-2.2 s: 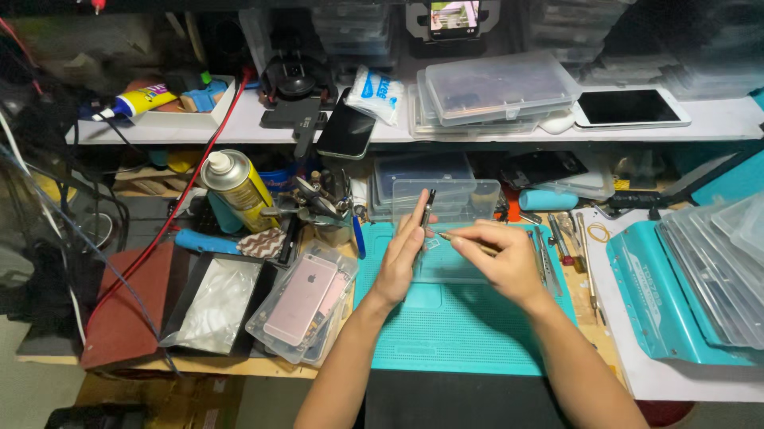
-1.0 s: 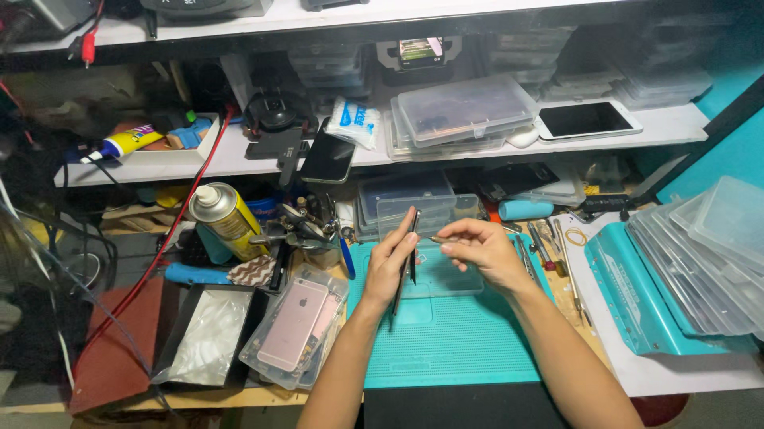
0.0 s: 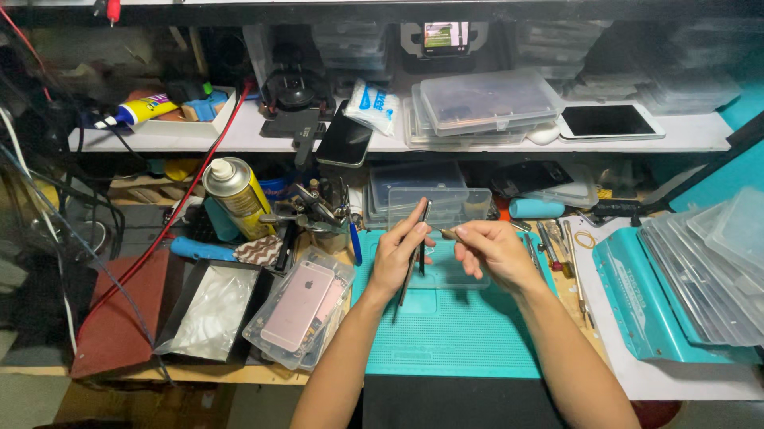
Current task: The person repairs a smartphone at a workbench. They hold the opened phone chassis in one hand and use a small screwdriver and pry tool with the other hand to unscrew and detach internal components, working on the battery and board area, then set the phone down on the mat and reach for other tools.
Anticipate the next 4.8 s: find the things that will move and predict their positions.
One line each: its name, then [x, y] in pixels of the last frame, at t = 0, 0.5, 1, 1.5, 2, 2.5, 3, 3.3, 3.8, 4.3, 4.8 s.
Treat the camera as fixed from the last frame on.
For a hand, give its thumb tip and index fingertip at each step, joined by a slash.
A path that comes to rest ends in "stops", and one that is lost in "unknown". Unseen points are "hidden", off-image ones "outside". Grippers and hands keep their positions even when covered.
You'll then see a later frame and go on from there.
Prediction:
opened smartphone chassis: [417, 250] [413, 251] [413, 250] [414, 248] [414, 246] [404, 242] [395, 235] [391, 234] [412, 239] [433, 228] [447, 222]
small brass-colored screwdriver: [461, 238] [459, 237] [457, 237] [458, 239] [458, 237] [461, 234] [459, 232] [459, 228] [461, 232] [468, 256] [486, 241]
left hand: [423, 227]/[425, 202] [422, 229]/[421, 204] [422, 229]/[421, 204] [422, 232]/[419, 204] [422, 236]/[417, 202] [401, 221]/[415, 204] [368, 213]/[402, 194] [380, 220]/[399, 197] [417, 236]/[422, 208] [431, 242]/[432, 197] [447, 230]/[447, 190]
right hand: [462, 231]/[450, 232] [459, 233]/[446, 229] [459, 231]/[445, 231] [459, 231]/[445, 236] [456, 236]/[443, 231] [460, 233]/[457, 227] [461, 236]/[456, 230] [481, 246]/[452, 220] [450, 241]/[444, 217] [440, 238]/[442, 230] [461, 232]/[466, 228]

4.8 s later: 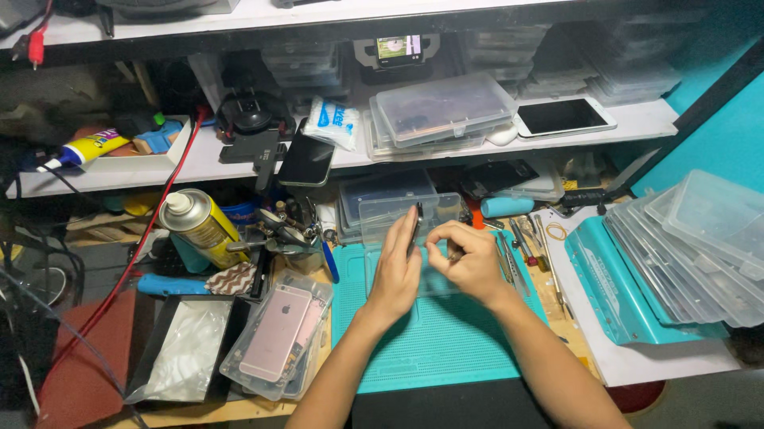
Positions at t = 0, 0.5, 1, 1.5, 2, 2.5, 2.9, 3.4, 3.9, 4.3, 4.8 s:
opened smartphone chassis: [413, 238] [387, 245] [376, 256] [385, 253] [395, 251] [388, 255] [386, 277] [376, 279] [380, 275] [381, 265] [387, 279]
small brass-colored screwdriver: [454, 254] [447, 258] [443, 255] [428, 246] [431, 241] [438, 242] [441, 247] [427, 248] [431, 248] [431, 242] [439, 250]
left hand: [414, 247]/[410, 206] [389, 243]/[390, 220] [368, 248]/[373, 231] [381, 245]/[385, 230] [394, 248]/[397, 236] [400, 269]/[399, 223] [399, 283]/[402, 231] [387, 279]/[385, 231] [392, 276]/[389, 230] [393, 266]/[389, 220] [398, 281]/[398, 232]
right hand: [428, 247]/[432, 242] [439, 263]/[430, 250] [431, 254]/[428, 232] [422, 246]/[419, 231] [421, 238]/[420, 224] [431, 243]/[428, 232] [438, 242]/[429, 247] [419, 250]/[415, 243] [429, 241]/[419, 245] [430, 233]/[421, 239] [435, 247]/[427, 242]

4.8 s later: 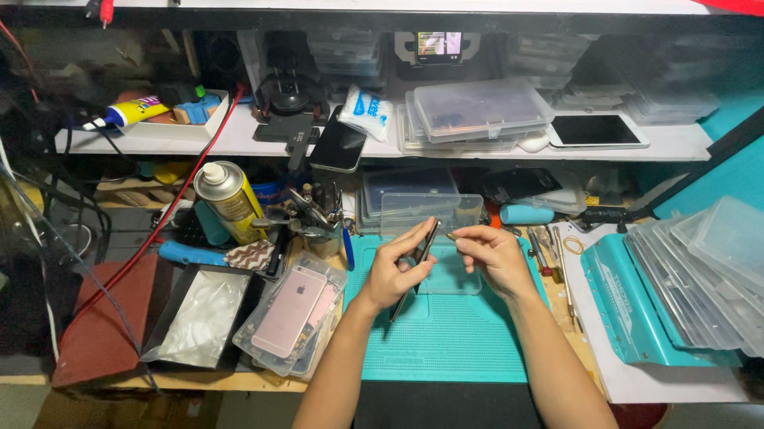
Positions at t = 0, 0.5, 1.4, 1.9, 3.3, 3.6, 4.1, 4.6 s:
opened smartphone chassis: [417, 263] [418, 265] [421, 265] [422, 266] [423, 266] [412, 253] [399, 258] [403, 258]
small brass-colored screwdriver: [466, 243] [465, 245] [468, 248] [468, 247] [470, 246] [474, 237] [453, 237] [430, 222]
left hand: [427, 266]/[431, 220] [429, 268]/[431, 223] [433, 269]/[436, 224] [432, 268]/[435, 221] [435, 260]/[437, 217] [412, 232]/[429, 215] [401, 250]/[408, 230] [408, 253]/[414, 232]
right hand: [462, 240]/[454, 235] [463, 243]/[455, 238] [472, 239]/[457, 241] [466, 244]/[456, 239] [468, 241]/[457, 239] [469, 241]/[467, 230] [437, 240]/[438, 234] [422, 225]/[423, 217]

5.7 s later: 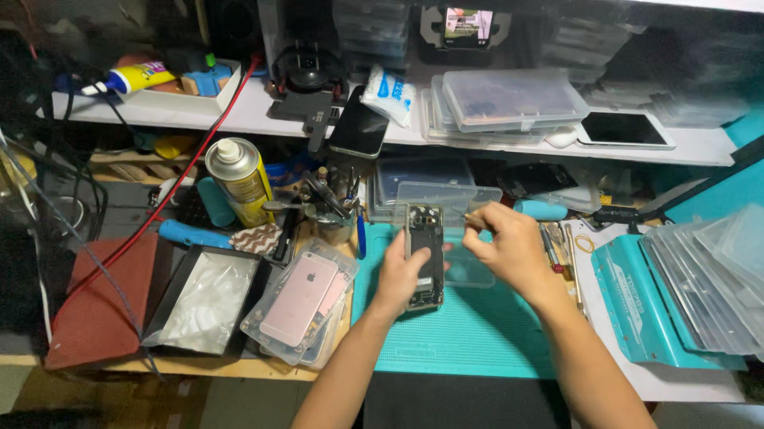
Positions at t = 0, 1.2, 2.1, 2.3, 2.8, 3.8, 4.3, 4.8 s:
opened smartphone chassis: [424, 256] [445, 258] [447, 266] [450, 260] [475, 243] [464, 251] [474, 253] [471, 256]
small brass-colored screwdriver: [477, 223] [494, 245] [499, 241] [502, 237] [524, 234] [508, 244] stops
left hand: [428, 249]/[433, 224] [449, 250]/[460, 234] [461, 276]/[464, 240] [470, 271]/[462, 213] [493, 251]/[493, 199] [480, 257]/[480, 207] [489, 260]/[490, 209] [489, 262]/[490, 211]
right hand: [470, 231]/[477, 225] [480, 245]/[476, 226] [487, 241]/[480, 227] [503, 227]/[485, 238] [527, 223]/[508, 229] [508, 229]/[489, 240] [511, 238]/[503, 229] [517, 231]/[502, 236]

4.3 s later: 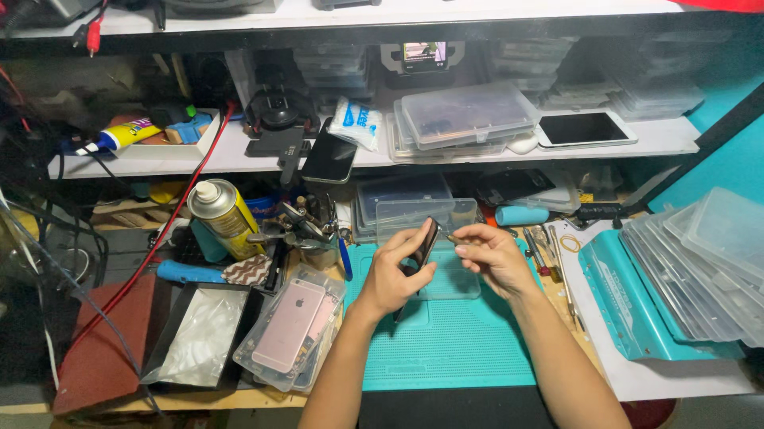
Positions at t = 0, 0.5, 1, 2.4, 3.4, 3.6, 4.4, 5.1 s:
opened smartphone chassis: [418, 262] [415, 265] [414, 266] [422, 267] [422, 266] [420, 268] [419, 265] [401, 268]
small brass-colored screwdriver: [466, 247] [465, 249] [463, 250] [477, 253] [469, 250] [469, 251] [465, 246] [447, 240]
left hand: [433, 268]/[429, 220] [432, 270]/[429, 222] [429, 271]/[426, 223] [438, 275]/[434, 226] [437, 272]/[432, 225] [437, 272]/[433, 224] [436, 265]/[429, 219] [396, 245]/[424, 240]
right hand: [463, 245]/[456, 237] [467, 238]/[455, 244] [468, 243]/[453, 241] [488, 226]/[466, 242] [471, 247]/[462, 240] [470, 245]/[460, 240] [464, 244]/[453, 240] [437, 243]/[432, 228]

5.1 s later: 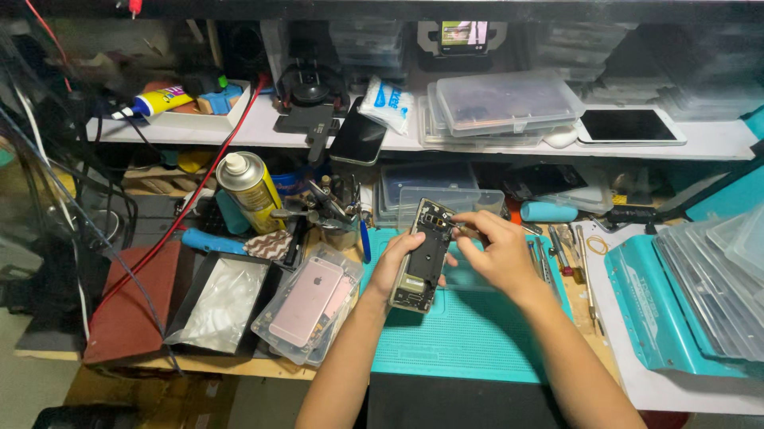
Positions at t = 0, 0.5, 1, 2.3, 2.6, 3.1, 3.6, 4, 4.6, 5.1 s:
opened smartphone chassis: [423, 256] [405, 257] [396, 261] [412, 251] [424, 256] [429, 259] [435, 264] [432, 266] [436, 263] [447, 254]
small brass-colored screwdriver: [472, 232] [439, 221] [423, 223] [494, 242] [490, 245] [489, 245] [476, 251] [481, 252] [491, 245] [500, 239]
left hand: [419, 233]/[448, 230] [406, 237]/[428, 229] [404, 246]/[419, 229] [408, 242]/[429, 214] [421, 254]/[448, 222] [429, 263]/[454, 236] [438, 267]/[455, 246] [435, 259]/[448, 228] [455, 259]/[452, 214] [467, 249]/[465, 205]
right hand: [461, 234]/[457, 219] [429, 224]/[429, 213] [414, 227]/[414, 217] [484, 240]/[478, 221] [476, 245]/[477, 227] [474, 242]/[475, 224] [462, 250]/[462, 231] [467, 251]/[467, 233] [486, 246]/[481, 243] [498, 235]/[491, 231]

